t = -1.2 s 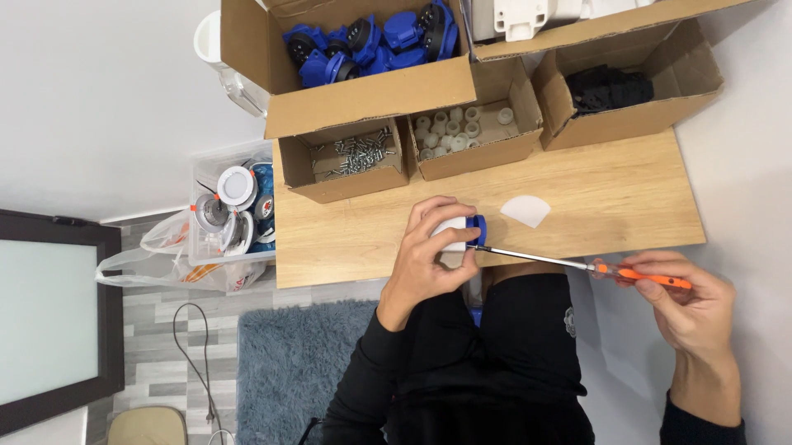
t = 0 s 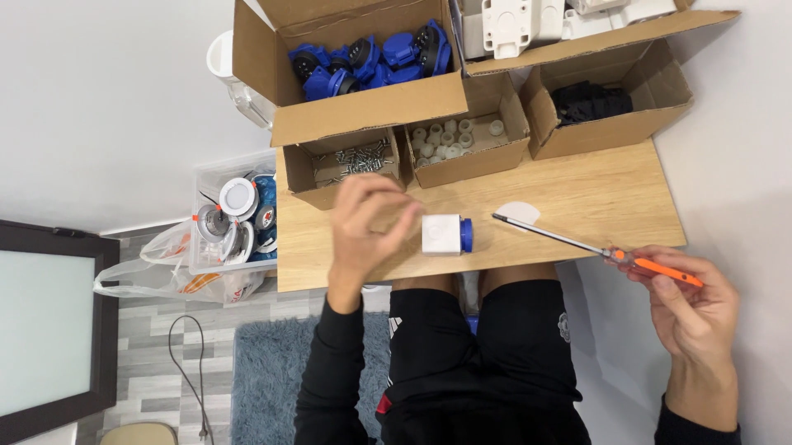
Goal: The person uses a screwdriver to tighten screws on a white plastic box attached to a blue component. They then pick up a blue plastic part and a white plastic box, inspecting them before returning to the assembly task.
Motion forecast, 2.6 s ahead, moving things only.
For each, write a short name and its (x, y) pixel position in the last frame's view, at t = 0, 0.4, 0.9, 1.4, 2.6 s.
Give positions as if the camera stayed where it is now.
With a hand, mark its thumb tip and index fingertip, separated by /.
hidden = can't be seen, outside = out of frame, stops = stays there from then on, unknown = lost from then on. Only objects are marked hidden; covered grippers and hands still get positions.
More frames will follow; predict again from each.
orange-handled screwdriver: (609, 253) (610, 255) (600, 261) (595, 273) (581, 276)
white plastic box with blue cap: (447, 235) (449, 235) (450, 254) (451, 257) (454, 251)
left hand: (416, 201)/(406, 202) (475, 256)/(461, 214) (478, 276)/(463, 235) (477, 274)/(462, 242) (473, 269)/(469, 247)
right hand: (656, 279)/(659, 263) (680, 269)/(679, 258) (670, 270)/(670, 259) (660, 278)/(660, 266) (635, 274)/(628, 272)

